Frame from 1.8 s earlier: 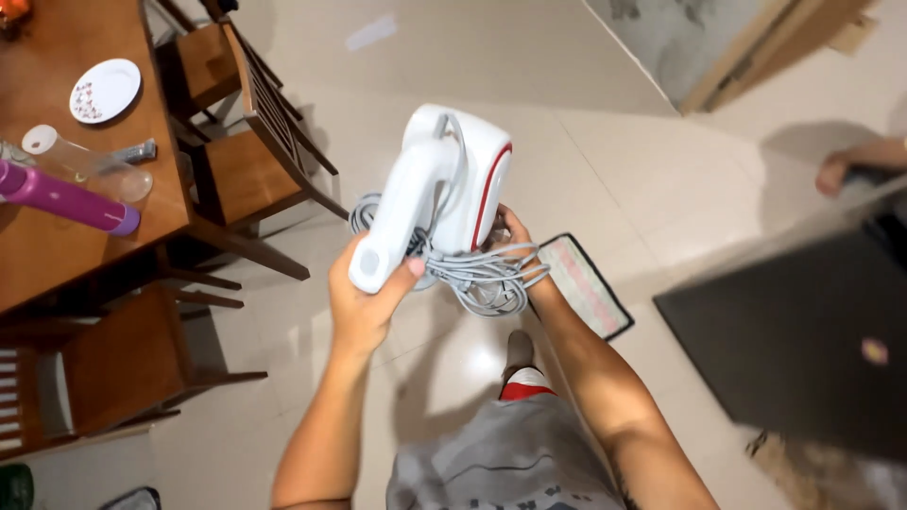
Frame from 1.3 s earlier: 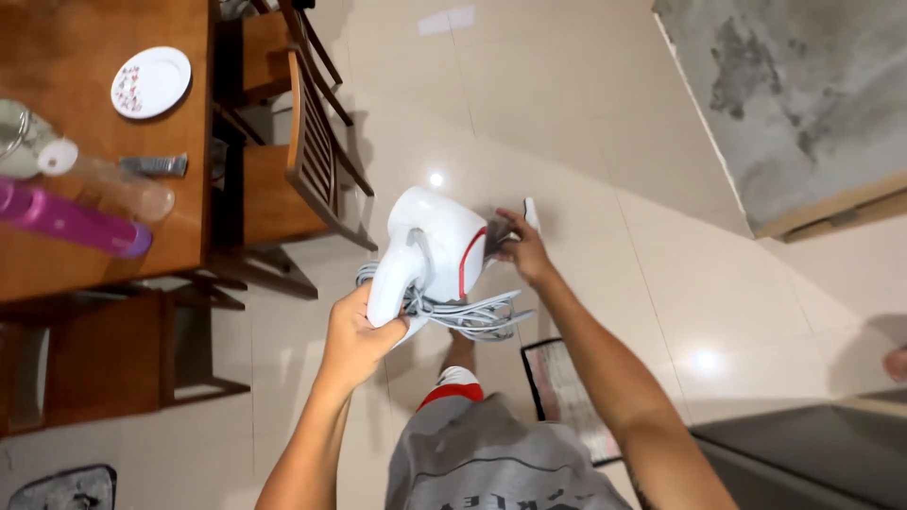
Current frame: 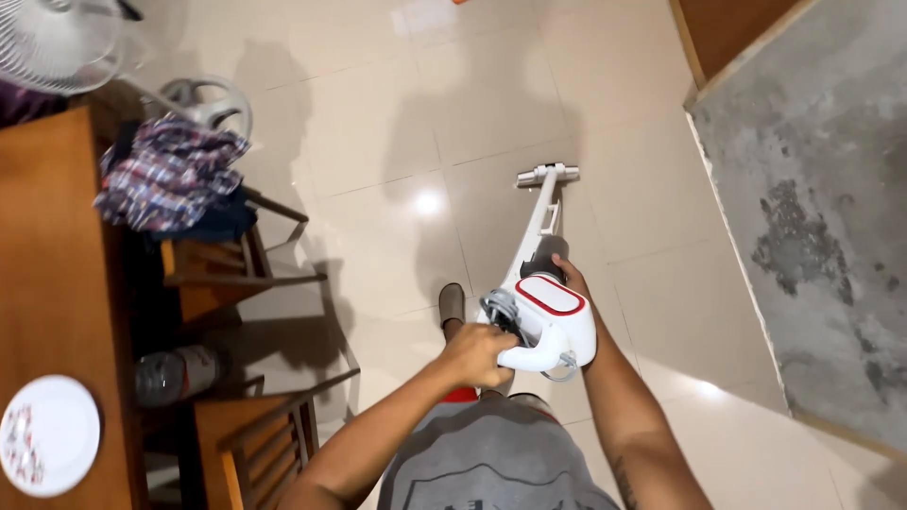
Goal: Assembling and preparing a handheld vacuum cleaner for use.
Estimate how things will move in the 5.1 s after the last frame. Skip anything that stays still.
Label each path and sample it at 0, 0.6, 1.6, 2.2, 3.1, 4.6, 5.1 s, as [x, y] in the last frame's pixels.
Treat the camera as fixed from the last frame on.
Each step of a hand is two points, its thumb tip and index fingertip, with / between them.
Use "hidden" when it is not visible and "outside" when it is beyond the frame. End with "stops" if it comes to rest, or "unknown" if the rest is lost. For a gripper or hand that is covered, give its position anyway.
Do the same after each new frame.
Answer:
white stick vacuum cleaner: [546, 319] [466, 72] outside outside outside outside [428, 39]
grey power cord: [503, 312] [520, 145] outside outside outside [382, 22] [383, 60]
left hand: [503, 371]/[507, 355] [473, 146]/[470, 143] outside outside outside [377, 30]/[378, 36] [384, 78]/[383, 76]
right hand: [557, 253]/[536, 265] [546, 119]/[541, 127] [459, 14]/outside outside outside/[453, 2] [429, 64]/[432, 68] [427, 89]/[429, 91]

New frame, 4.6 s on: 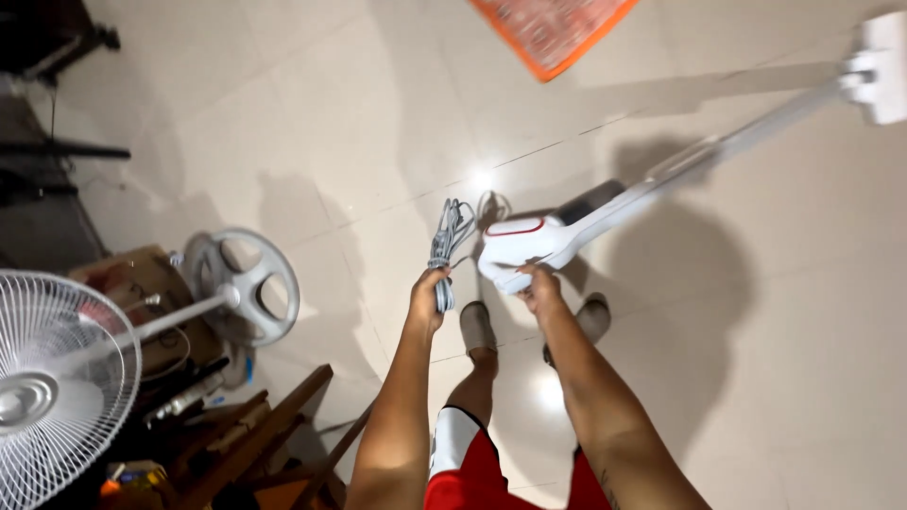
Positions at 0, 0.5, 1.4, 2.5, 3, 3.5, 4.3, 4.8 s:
white stick vacuum cleaner: [546, 241] [511, 226] [497, 236] stops
grey power cord: [448, 248] [445, 230] [449, 185] [446, 203] [438, 193] [428, 189] [432, 189] [449, 185]
left hand: [445, 271]/[446, 272] [452, 266]/[448, 254] [446, 188]/[454, 198] [447, 196]/[456, 197] [432, 177]/[438, 181] [439, 183]/[442, 186] [425, 182]/[438, 183] [440, 181]/[457, 187]
right hand: [520, 269]/[523, 262] [510, 253]/[510, 244] [456, 232]/[453, 209] [468, 244]/[462, 229] [452, 216]/[454, 204] [445, 209]/[438, 200] [446, 223]/[453, 193] [460, 195]/[460, 183]

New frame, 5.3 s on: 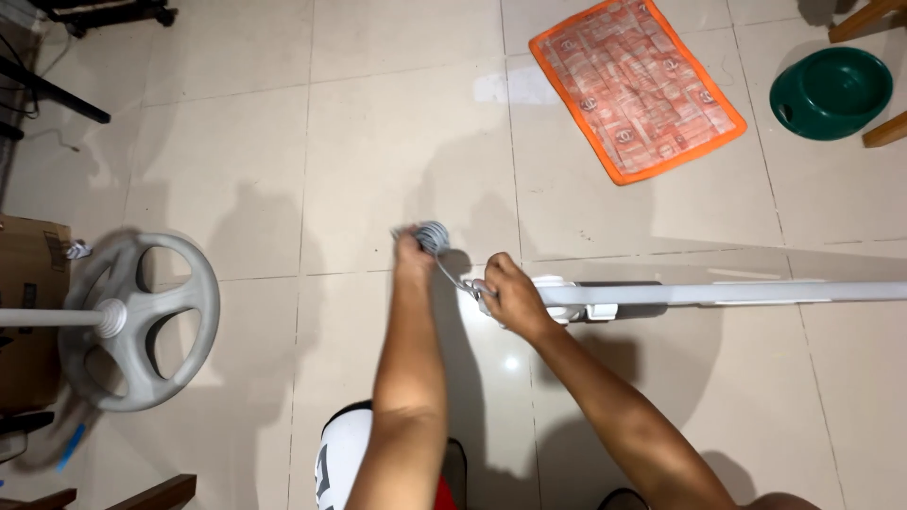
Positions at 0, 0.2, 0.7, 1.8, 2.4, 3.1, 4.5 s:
grey power cord: [431, 241] [410, 205] [455, 138] [259, 68] hidden hidden outside
left hand: [416, 222]/[422, 221] [393, 175]/[400, 190] [475, 159]/[492, 184] [337, 211]/[292, 147] outside/[1, 177] [255, 34]/outside outside
right hand: [478, 286]/[494, 286] [490, 276]/[501, 246] [511, 203]/[500, 184] [386, 144]/[392, 76] unknown

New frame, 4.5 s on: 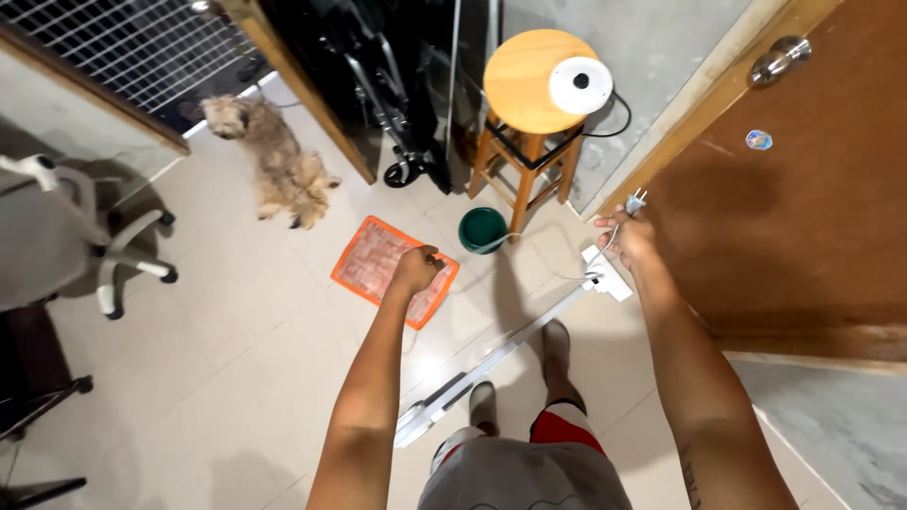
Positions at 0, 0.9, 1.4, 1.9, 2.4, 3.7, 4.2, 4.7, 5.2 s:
grey power cord: [503, 241] [566, 212] [550, 210] [542, 220] [529, 243] [426, 287] [434, 271] [429, 264] [425, 278]
round wooden stool: [536, 106] [521, 110] [488, 140] [500, 160] stops
white round kettle base: [580, 84] [580, 84] [532, 91] [541, 64] [522, 61] [521, 64] [522, 67] stops
left hand: [442, 260]/[436, 252] [494, 118]/[490, 120] [464, 137]/[462, 140] [556, 104]/[531, 80] [541, 99]/[515, 77] [544, 98]/[503, 73] stops
right hand: [618, 206]/[614, 210] [591, 102]/[591, 111] [554, 115]/[563, 126] [588, 116]/[581, 124] [552, 129]/[546, 129] [551, 136]/[544, 133] [553, 124]/[545, 122] [550, 117]/[542, 117] [544, 121]/[538, 123]

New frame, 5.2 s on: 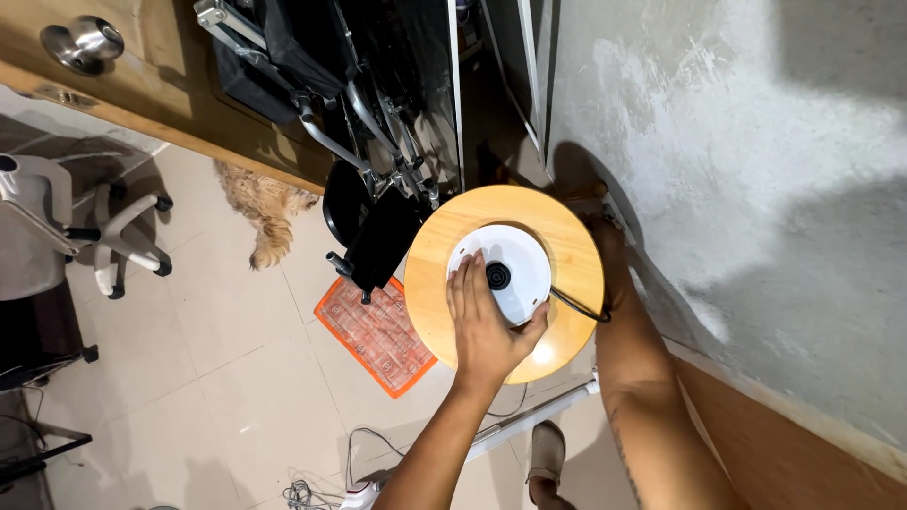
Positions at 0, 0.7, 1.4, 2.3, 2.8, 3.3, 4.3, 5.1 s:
white stick vacuum cleaner: [482, 442] [482, 442] [482, 442] [482, 442] [482, 442] [482, 442] [400, 498] outside
grey power cord: [350, 450] [520, 402] outside stops
white round kettle base: [497, 275] [496, 299] stops
left hand: [544, 305]/[479, 256] [506, 354]/[476, 323] outside outside outside outside outside outside
right hand: [585, 228]/[576, 224] [630, 319]/[621, 317] outside outside outside outside outside/[393, 506] outside

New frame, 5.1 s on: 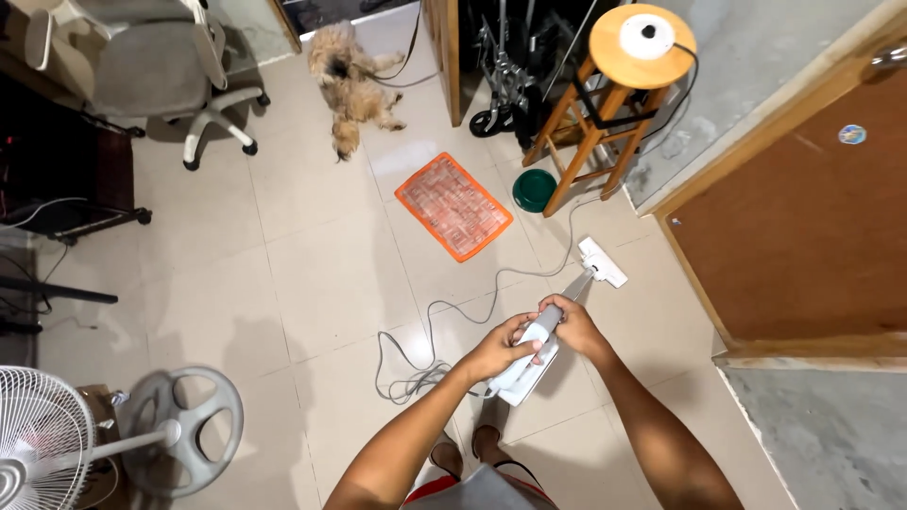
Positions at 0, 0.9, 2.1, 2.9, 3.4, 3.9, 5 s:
white stick vacuum cleaner: [536, 351] [420, 375] [384, 406] [417, 382] [370, 362] [298, 308] [311, 254]
left hand: [540, 345]/[540, 318] [406, 351]/[418, 338] [380, 396]/[387, 376] [414, 379]/[426, 376] [367, 344]/[373, 343] [307, 297]/[303, 305] [312, 252]/[331, 265]
right hand: [552, 326]/[542, 311] [416, 329]/[400, 317] [389, 383]/[386, 384] [407, 372]/[409, 383] [362, 331]/[377, 345] [324, 288]/[319, 285] [322, 252]/[292, 238]

